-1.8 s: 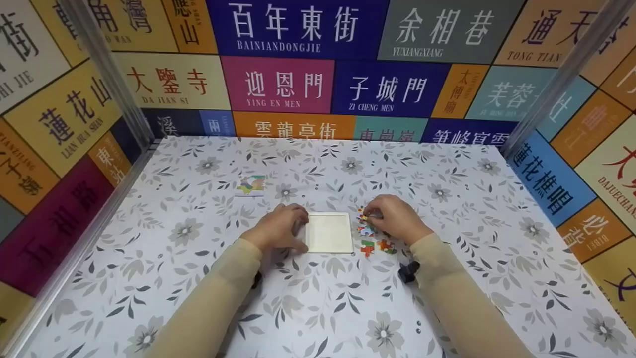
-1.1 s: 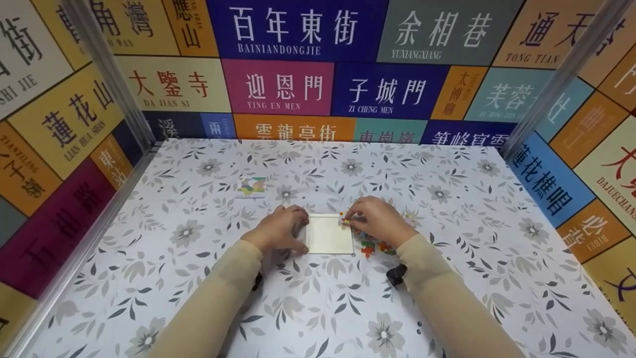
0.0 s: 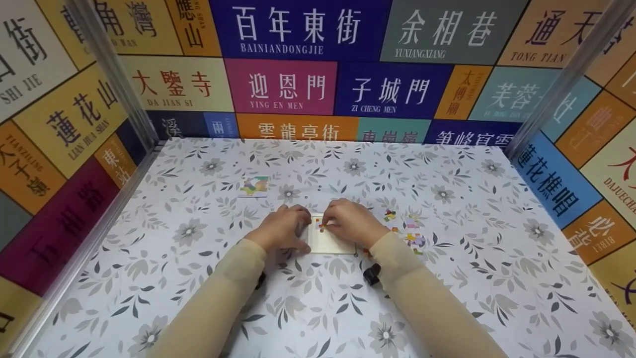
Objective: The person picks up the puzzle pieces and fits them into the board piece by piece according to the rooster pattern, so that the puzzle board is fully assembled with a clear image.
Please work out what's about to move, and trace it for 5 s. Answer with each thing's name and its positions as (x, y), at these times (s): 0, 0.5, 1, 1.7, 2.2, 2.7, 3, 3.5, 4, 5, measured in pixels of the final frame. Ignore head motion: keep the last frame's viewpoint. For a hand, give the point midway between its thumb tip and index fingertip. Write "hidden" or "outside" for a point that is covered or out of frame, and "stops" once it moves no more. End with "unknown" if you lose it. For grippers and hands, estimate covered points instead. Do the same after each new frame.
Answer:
light blue jigsaw piece: (367, 233) (367, 233) (367, 233) (367, 233) (367, 233) (368, 232) (367, 232) (365, 232) (362, 228) (341, 223)
right hand: (332, 222) (328, 219) (336, 217) (354, 218) (367, 222) (376, 226) (376, 228) (377, 229) (374, 225) (352, 220)

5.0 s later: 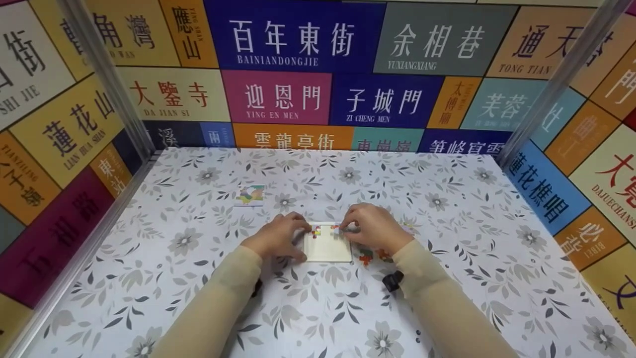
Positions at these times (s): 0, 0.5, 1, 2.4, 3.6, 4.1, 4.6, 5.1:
light blue jigsaw piece: (337, 231) (326, 230) stops
right hand: (348, 227) (338, 228) (335, 229) (339, 225) (365, 238) (373, 248) (373, 252) (371, 247)

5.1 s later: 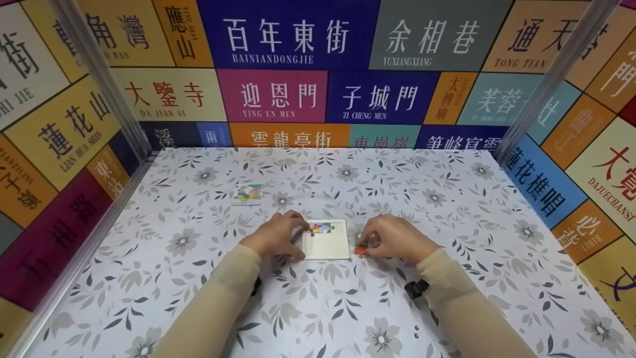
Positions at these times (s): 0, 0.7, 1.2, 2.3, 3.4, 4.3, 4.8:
green and red-orange jigsaw piece: (361, 249) (353, 234) (342, 229) (336, 228) stops
right hand: (369, 244) (359, 231) (350, 225) (345, 224) stops

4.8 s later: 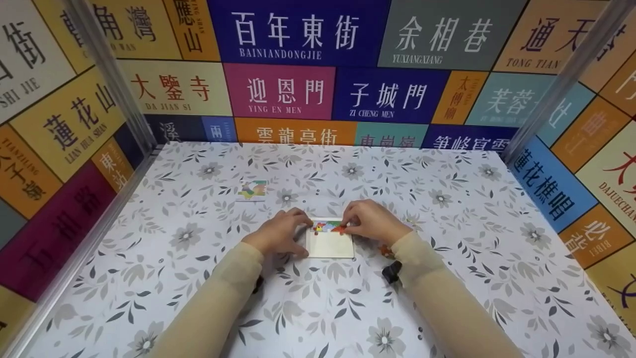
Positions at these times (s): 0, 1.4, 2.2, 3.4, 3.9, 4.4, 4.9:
green, purple and yellow jigsaw piece: hidden hidden (388, 218) (385, 219) (378, 222) (366, 228) (349, 232)
right hand: (348, 225) (378, 215) (394, 215) (392, 218) (384, 217) (374, 223) (359, 228)

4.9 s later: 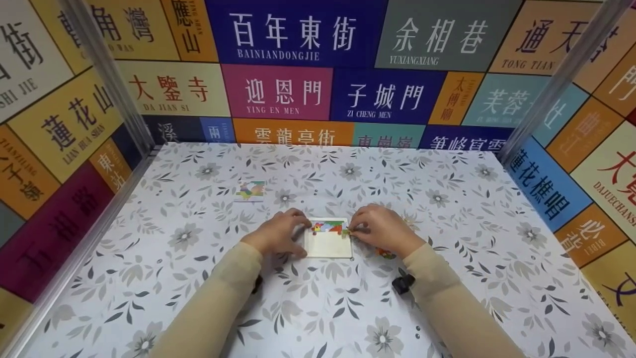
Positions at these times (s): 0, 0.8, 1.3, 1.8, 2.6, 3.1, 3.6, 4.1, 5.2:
green, purple and yellow jigsaw piece: (347, 232) (320, 238) stops
right hand: (357, 228) (331, 234) (324, 234) (323, 234) (330, 233) (354, 229) (372, 225) (389, 225) (394, 231)

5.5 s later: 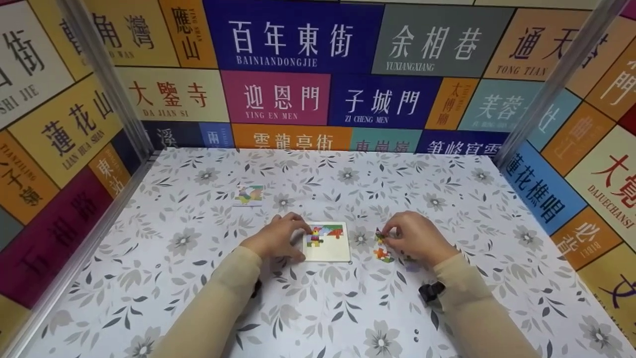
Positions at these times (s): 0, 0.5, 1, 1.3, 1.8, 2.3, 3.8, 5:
dark green and yellow jigsaw piece: (381, 238) (365, 240) (349, 242) (338, 241) (328, 243) stops
right hand: (389, 233) (373, 234) (357, 236) (347, 236) (337, 238) (334, 238) (378, 236) (390, 251)

